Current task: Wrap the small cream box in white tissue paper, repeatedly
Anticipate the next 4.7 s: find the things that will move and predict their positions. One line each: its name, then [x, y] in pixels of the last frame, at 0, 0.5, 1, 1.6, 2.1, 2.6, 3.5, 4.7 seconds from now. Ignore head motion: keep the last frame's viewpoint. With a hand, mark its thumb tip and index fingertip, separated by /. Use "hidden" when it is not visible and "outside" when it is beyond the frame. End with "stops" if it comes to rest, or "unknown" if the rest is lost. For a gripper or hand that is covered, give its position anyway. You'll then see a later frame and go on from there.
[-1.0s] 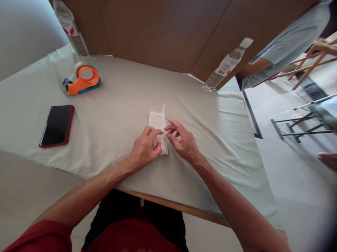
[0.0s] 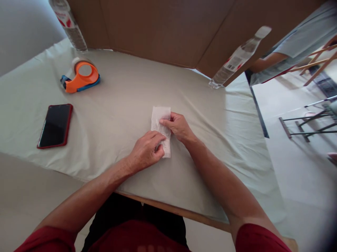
white tissue paper: [161, 131] [166, 132] [161, 149] [163, 139] [165, 134] [166, 135] [164, 138] [161, 142]
left hand: [158, 145]/[166, 141] [157, 143]/[159, 134] [160, 145]/[158, 138] [157, 143]/[155, 141] [166, 143]/[158, 118] [164, 143]/[161, 125] [161, 148]/[165, 132] [163, 147]/[160, 122]
right hand: [159, 121]/[162, 121] [161, 128]/[163, 128] [164, 149]/[160, 148] [162, 142]/[161, 135] [169, 128]/[169, 130] [173, 131]/[169, 134] [168, 133]/[168, 140] [162, 144]/[163, 129]

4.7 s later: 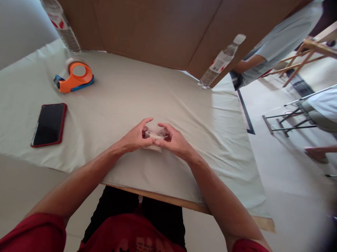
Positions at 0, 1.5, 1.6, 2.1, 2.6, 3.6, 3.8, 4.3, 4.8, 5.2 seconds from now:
white tissue paper: [155, 137] [153, 140] [152, 141] [149, 140] [150, 141] [152, 141] [149, 141] [152, 140] [156, 135] [155, 136]
small cream box: hidden [152, 141] [152, 142] [150, 139] [151, 141] [153, 140] [151, 141] [153, 139] [157, 135] [156, 137]
left hand: [156, 141]/[154, 119] [156, 137]/[154, 135] [155, 137]/[154, 135] [152, 136]/[151, 134] [151, 136]/[151, 134] [150, 137]/[152, 135] [147, 138]/[152, 134] [143, 130]/[145, 126] [151, 138]/[152, 121] [152, 141]/[154, 121]
right hand: [155, 138]/[156, 126] [156, 135]/[151, 136] [157, 137]/[152, 136] [152, 145]/[150, 137] [152, 146]/[150, 134] [156, 146]/[156, 134] [153, 145]/[150, 138] [158, 143]/[162, 126] [154, 143]/[162, 123] [162, 138]/[160, 135]

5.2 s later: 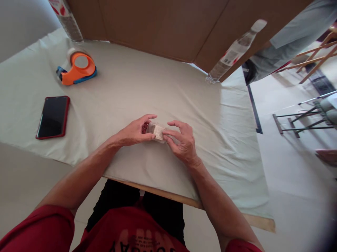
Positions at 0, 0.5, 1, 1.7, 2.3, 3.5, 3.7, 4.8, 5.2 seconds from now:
white tissue paper: [158, 132] [155, 129] [154, 129] [159, 131] [160, 122] [164, 119] [163, 120] [161, 117] [158, 126]
small cream box: [160, 133] [155, 132] [151, 132] [152, 136] hidden [155, 133] stops
left hand: [155, 137]/[157, 117] [154, 135]/[156, 116] [154, 133]/[155, 116] [152, 136]/[156, 115] [149, 129]/[153, 114] [148, 117]/[146, 111] [157, 123]/[150, 118] [146, 118]/[150, 109] [142, 131]/[151, 118]
right hand: [165, 135]/[163, 132] [161, 126]/[160, 129] [160, 130]/[159, 130] [169, 115]/[168, 119] [169, 91]/[169, 97] [175, 109]/[174, 115] [164, 114]/[166, 118] [162, 144]/[157, 139] [161, 137]/[159, 128]

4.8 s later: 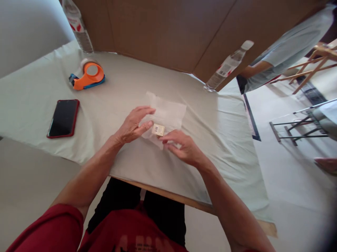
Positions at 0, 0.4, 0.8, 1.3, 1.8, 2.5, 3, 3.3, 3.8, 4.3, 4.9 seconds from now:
white tissue paper: [164, 120] [161, 129] [156, 130] [156, 130] [156, 130] [156, 130] [156, 130] [156, 130] [156, 130] [156, 130] [158, 129]
small cream box: [158, 130] [158, 130] [193, 130] [198, 137] [198, 137] [198, 137] [195, 137] [164, 132] [157, 132] stops
left hand: [150, 121]/[153, 113] [145, 134]/[153, 122] [151, 148]/[157, 124] [152, 148]/[156, 125] [152, 140]/[152, 121] [152, 148]/[153, 123] [152, 147]/[152, 122] [152, 148]/[153, 118] [151, 148]/[153, 119] [144, 133]/[147, 125] [146, 147]/[149, 147]
right hand: [164, 145]/[159, 141] [163, 139]/[161, 131] [186, 134]/[191, 126] [159, 135]/[156, 124] [163, 130]/[165, 120] [166, 131]/[166, 122] [192, 140]/[196, 132] [163, 138]/[164, 127] [154, 138]/[156, 127] stops

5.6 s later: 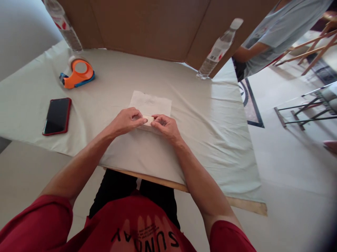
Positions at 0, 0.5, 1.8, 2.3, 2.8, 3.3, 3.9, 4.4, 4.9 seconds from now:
white tissue paper: [150, 112] [149, 113] [147, 118] [147, 118] [149, 117] [155, 123] [156, 121] [154, 122] [153, 120]
small cream box: [148, 122] [148, 123] hidden hidden hidden [150, 130] [149, 130] [151, 131] hidden
left hand: [145, 120]/[140, 122] [146, 121]/[141, 123] [129, 123]/[127, 119] [130, 124]/[127, 126] [138, 121]/[134, 122] [138, 129]/[145, 131] [144, 131]/[149, 127] [146, 132]/[148, 129] [146, 132]/[148, 133]
right hand: [151, 122]/[154, 125] [152, 122]/[155, 125] [142, 133]/[140, 129] [140, 133]/[141, 130] [141, 131]/[139, 117] [159, 130]/[160, 117] [163, 127]/[175, 115] [157, 128]/[167, 115] [154, 123]/[162, 111]

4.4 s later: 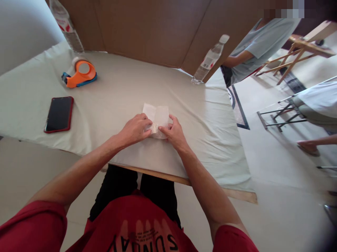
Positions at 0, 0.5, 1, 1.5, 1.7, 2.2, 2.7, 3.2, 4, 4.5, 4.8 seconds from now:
white tissue paper: [156, 121] [155, 119] [151, 117] [151, 119] [150, 119] [151, 118] [151, 117] [151, 119] [151, 129] [151, 127] [151, 126]
left hand: [149, 130]/[151, 128] [149, 130]/[150, 131] [148, 130]/[151, 118] [148, 128]/[148, 129] [148, 128]/[154, 124] [148, 128]/[154, 127] [148, 129]/[154, 125] [148, 127]/[143, 108] [146, 126]/[147, 124] [150, 129]/[149, 115] [151, 129]/[153, 120]
right hand: [159, 127]/[167, 115] [157, 121]/[163, 111] [152, 131]/[154, 114] [160, 120]/[158, 108] [155, 120]/[151, 110] [152, 115]/[155, 113] [151, 112]/[153, 112] [150, 116]/[149, 113] [151, 133]/[150, 128] [153, 123]/[155, 127] [153, 120]/[153, 122]

